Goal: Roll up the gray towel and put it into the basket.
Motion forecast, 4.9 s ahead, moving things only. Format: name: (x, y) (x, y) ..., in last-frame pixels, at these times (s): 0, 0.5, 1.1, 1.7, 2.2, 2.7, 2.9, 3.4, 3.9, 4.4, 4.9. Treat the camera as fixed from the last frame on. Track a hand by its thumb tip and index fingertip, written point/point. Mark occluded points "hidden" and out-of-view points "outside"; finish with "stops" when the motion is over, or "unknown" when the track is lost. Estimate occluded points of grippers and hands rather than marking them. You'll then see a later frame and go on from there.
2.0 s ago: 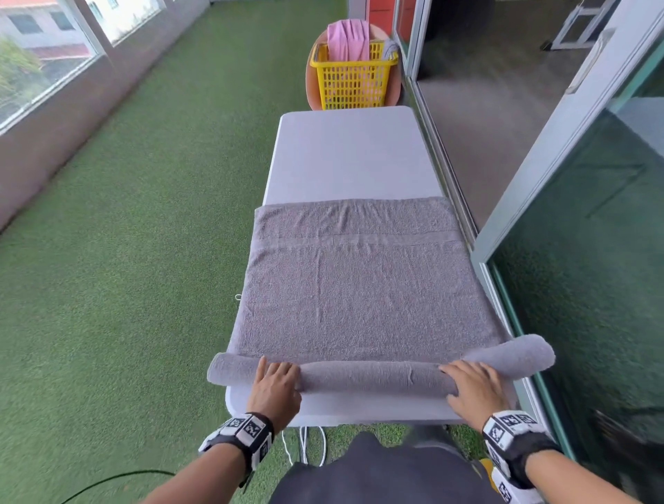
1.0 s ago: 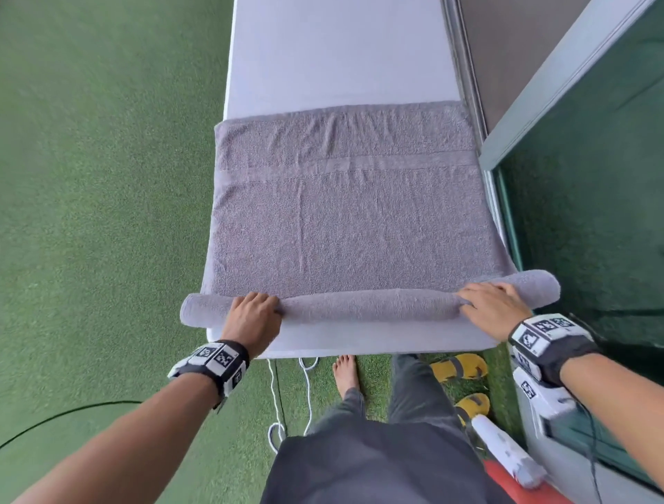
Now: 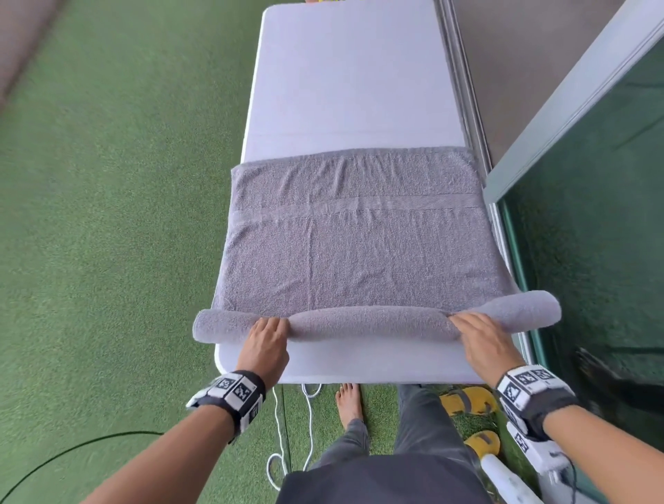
gray towel: (365, 249) (367, 255) (366, 252) (370, 259) (368, 258) (372, 279) (370, 288) (371, 279) (373, 278) (374, 287) (374, 285)
left hand: (272, 343)/(285, 338) (273, 332)/(288, 314) (280, 337)/(292, 321) (285, 308)/(294, 297) (281, 359)/(290, 318) (282, 358)/(296, 344) (278, 358)/(292, 351) (284, 329)/(296, 318) (288, 342)/(297, 327) (282, 319)/(294, 302) (289, 349)/(293, 319)
right hand: (467, 339)/(451, 320) (461, 319)/(451, 311) (466, 334)/(452, 314) (462, 320)/(451, 313) (459, 342)/(451, 314) (464, 363)/(454, 337) (463, 360)/(453, 337) (458, 332)/(452, 329) (458, 342)/(454, 320) (454, 317)/(454, 311) (458, 350)/(452, 316)

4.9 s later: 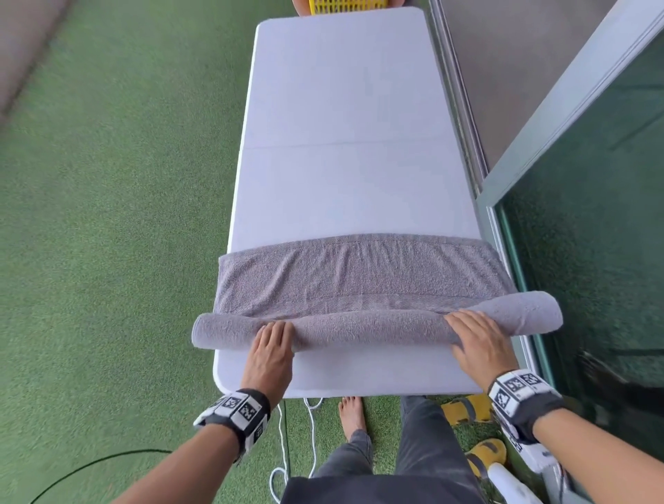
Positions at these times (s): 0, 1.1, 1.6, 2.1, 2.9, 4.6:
gray towel: (371, 297) (370, 271) (371, 253) (372, 255) (380, 319) hidden
left hand: (287, 364)/(290, 333) (292, 308)/(288, 277) (335, 284)/(311, 248) (262, 281)/(250, 262) (383, 370)/(354, 345) unknown
right hand: (458, 361)/(450, 326) (438, 310)/(438, 277) (378, 278)/(391, 244) (454, 266)/(462, 235) (402, 330)/(424, 305) unknown

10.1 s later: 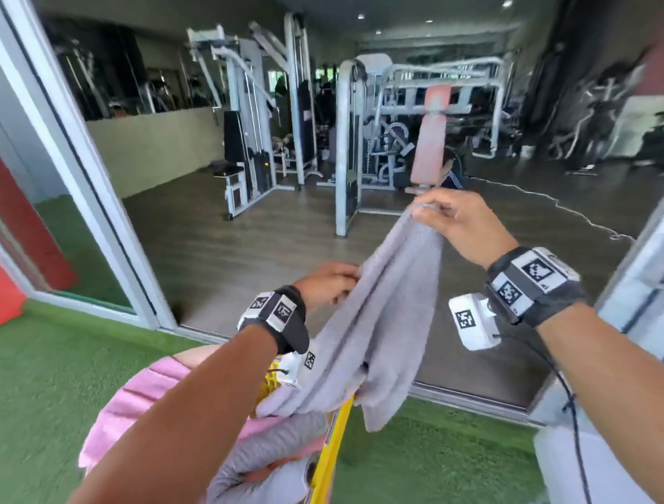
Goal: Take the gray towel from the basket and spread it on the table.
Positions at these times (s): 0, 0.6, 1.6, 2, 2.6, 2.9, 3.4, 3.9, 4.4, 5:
gray towel: (376, 322) (503, 369) (470, 495) outside outside outside outside outside outside outside
left hand: (360, 290)/(366, 290) (571, 228)/(558, 233) (479, 323)/(474, 335) (428, 328)/(426, 346) (372, 367)/(366, 396) (394, 370)/(407, 385) (359, 352)/(358, 378) (394, 398)/(397, 419) (394, 400)/(404, 411) (367, 388)/(365, 402)
right hand: (413, 214)/(406, 215) (582, 236)/(555, 242) (487, 337)/(494, 352) (426, 353)/(408, 358) (407, 417)/(410, 436) (402, 376)/(406, 396) (403, 400)/(422, 425) (398, 380)/(402, 398) (391, 387)/(401, 400) (383, 416)/(376, 433)

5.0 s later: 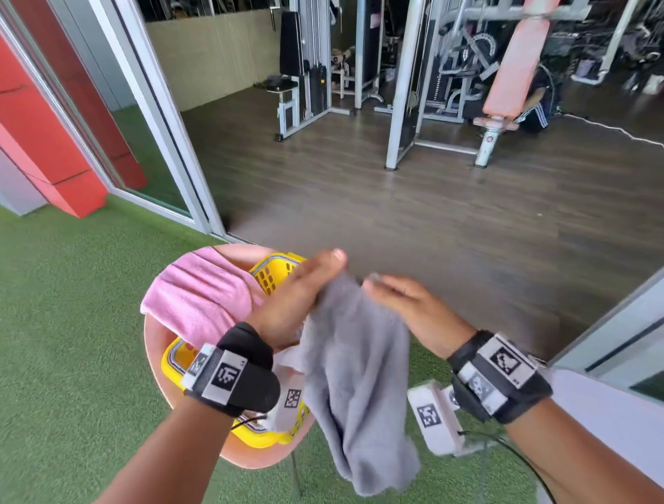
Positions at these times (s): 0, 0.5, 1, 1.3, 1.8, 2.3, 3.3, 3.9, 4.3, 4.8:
gray towel: (358, 382) (378, 375) (362, 368) (368, 370) (345, 348) (345, 354) (347, 337) (359, 333) (348, 320) (397, 339)
left hand: (350, 257)/(349, 275) (364, 277)/(376, 295) (332, 245)/(336, 270) (360, 274)/(372, 289) (312, 235)/(323, 248) (344, 227)/(349, 251) (300, 189)/(289, 221) (358, 216)/(359, 236) (368, 218)/(366, 236) (431, 271)/(440, 277)
right hand: (364, 289)/(355, 303) (367, 241)/(386, 268) (356, 277)/(375, 299) (358, 239)/(391, 261) (362, 267)/(389, 266) (355, 250)/(351, 245) (361, 257)/(357, 266) (351, 204)/(344, 207) (356, 205)/(355, 210) (439, 264)/(440, 279)

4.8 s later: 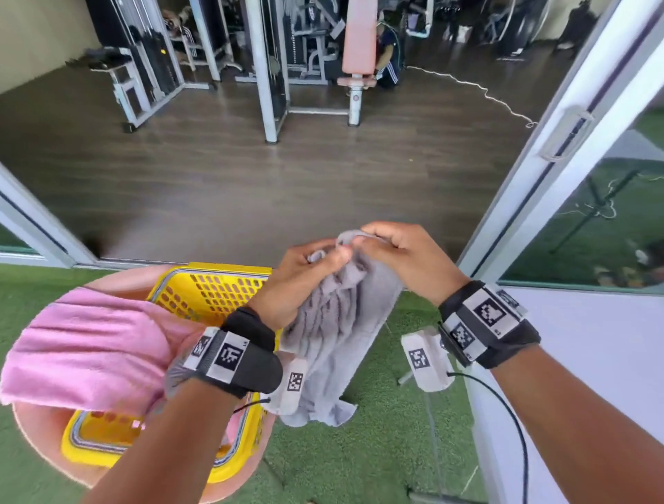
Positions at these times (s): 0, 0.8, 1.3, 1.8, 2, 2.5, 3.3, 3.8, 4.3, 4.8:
gray towel: (337, 327) (456, 382) (432, 421) (503, 409) (568, 371) (592, 384) (656, 414) outside outside outside
left hand: (350, 252)/(358, 253) (435, 375)/(437, 381) (386, 492)/outside (607, 440)/(607, 438) outside (660, 498)/(615, 423) outside outside outside outside
right hand: (354, 242)/(359, 256) (495, 269)/(478, 265) (465, 250)/(445, 252) (564, 298)/(554, 298) outside/(661, 299) (617, 385)/(600, 348) outside outside outside outside

